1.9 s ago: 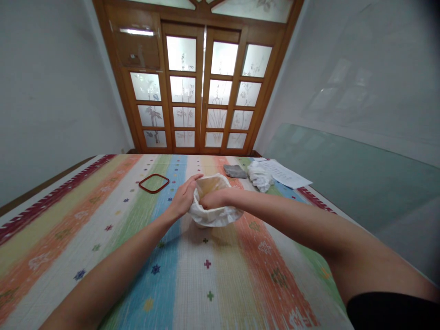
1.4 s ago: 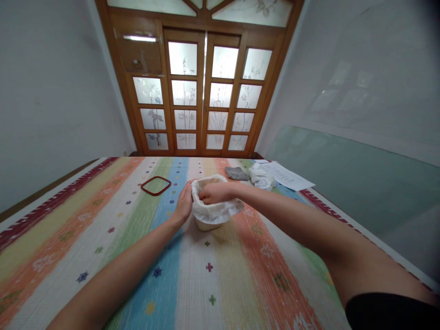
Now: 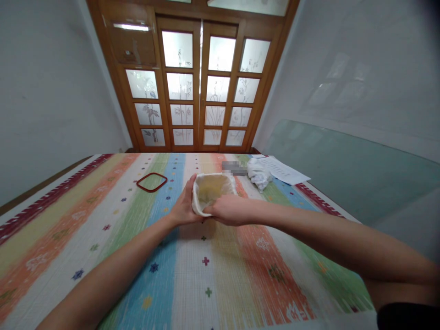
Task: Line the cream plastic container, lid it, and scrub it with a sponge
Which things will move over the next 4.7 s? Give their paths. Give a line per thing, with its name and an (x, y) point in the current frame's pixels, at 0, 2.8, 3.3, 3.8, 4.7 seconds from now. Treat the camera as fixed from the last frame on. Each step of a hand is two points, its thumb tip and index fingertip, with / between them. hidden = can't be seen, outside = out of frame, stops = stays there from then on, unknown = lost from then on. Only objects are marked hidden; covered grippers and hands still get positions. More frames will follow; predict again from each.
white plastic liner bag: (214, 192) (220, 206) (222, 210) (222, 214) (222, 209)
left hand: (210, 219)/(194, 175) (212, 221)/(202, 179) (210, 224)/(203, 177) (210, 228)/(205, 178) (210, 221)/(205, 175)

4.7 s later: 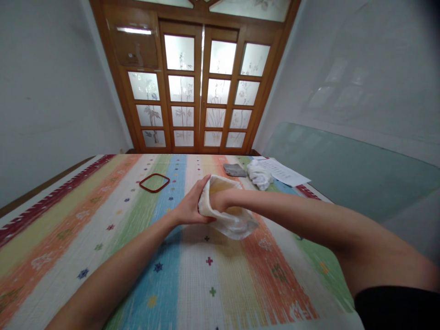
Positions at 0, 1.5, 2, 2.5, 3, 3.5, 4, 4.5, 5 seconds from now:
cream plastic container: (221, 199) (211, 204) (211, 204) (207, 204) (206, 203) stops
white plastic liner bag: (226, 210) (216, 204) (210, 201) (206, 198) (204, 199) (201, 200) (203, 198) stops
left hand: (214, 221)/(210, 176) (207, 209)/(207, 180) (197, 194)/(204, 177) (190, 176)/(200, 179) (188, 174)/(196, 182) (188, 174)/(193, 184) (198, 193)/(196, 203) (203, 200)/(192, 209) (203, 198)/(193, 207)

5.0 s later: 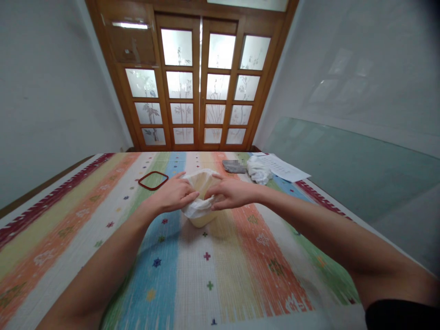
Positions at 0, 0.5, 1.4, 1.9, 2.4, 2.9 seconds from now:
cream plastic container: (201, 199) (205, 197) (205, 183) (201, 179) stops
white plastic liner bag: (200, 194) (204, 188) (206, 174) (202, 171) stops
left hand: (199, 195)/(190, 204) (195, 185)/(198, 192) (201, 186)/(199, 164) (192, 181)/(200, 164) (206, 166)/(209, 167) (211, 173)/(215, 175)
right hand: (212, 211)/(207, 206) (217, 194)/(213, 173) (209, 183)/(211, 171) (219, 179)/(220, 165) (209, 175)/(216, 158) (215, 172)/(216, 159)

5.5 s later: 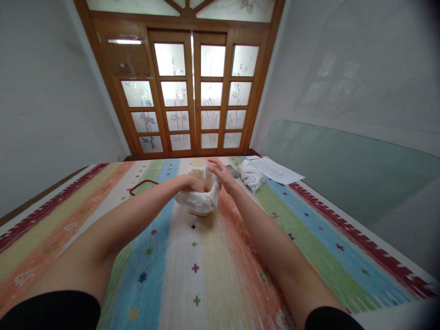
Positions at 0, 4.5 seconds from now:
cream plastic container: (200, 192) (189, 197)
white plastic liner bag: (199, 192) (188, 190)
right hand: (208, 167)/(208, 161) (205, 174)/(197, 168)

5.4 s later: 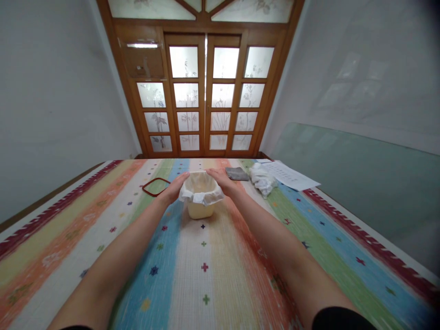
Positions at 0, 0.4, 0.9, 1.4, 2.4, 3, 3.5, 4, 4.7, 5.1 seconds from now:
red-brown square lid ring: (156, 187) (156, 187) (156, 187) (156, 187) (156, 186) (173, 185) (172, 194) (181, 185) (199, 169) (196, 210)
left hand: (191, 172)/(196, 176) (185, 175)/(191, 178) (181, 180)/(186, 183) (172, 179)/(175, 183) (166, 194)/(163, 194) (176, 179)/(179, 178) (180, 176)/(180, 184) unknown
right hand: (205, 171)/(202, 173) (208, 167)/(207, 170) (193, 202)/(193, 199) (223, 187)/(219, 180) (212, 177)/(216, 185) (213, 177)/(216, 185) (211, 179)/(215, 187) (223, 171)/(224, 176) (222, 169)/(220, 167) (215, 177)/(211, 179)

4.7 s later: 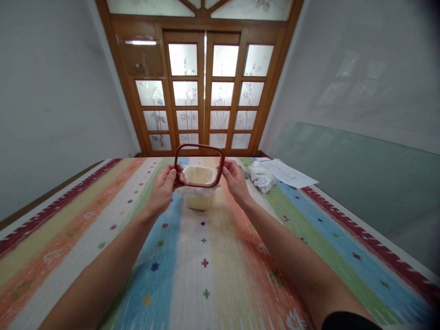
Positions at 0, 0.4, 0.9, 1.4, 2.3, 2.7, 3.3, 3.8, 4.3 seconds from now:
red-brown square lid ring: (199, 166) (196, 206) (198, 203) (195, 177) (198, 175) (198, 175) (199, 176) (201, 174) (203, 175)
left hand: (178, 169)/(182, 171) (194, 182)/(192, 189) (191, 179)/(192, 175) (180, 169)/(178, 162) (181, 174)/(185, 170) (181, 176)/(185, 171) (184, 177)/(187, 171) (189, 180)/(189, 174) (193, 175)/(192, 171)
right hand: (222, 167)/(220, 165) (215, 174)/(211, 176) (210, 182)/(213, 189) (218, 173)/(215, 173) (214, 181)/(208, 177) (214, 183)/(209, 179) (205, 183)/(205, 173) (209, 181)/(206, 168) (213, 171)/(209, 170)

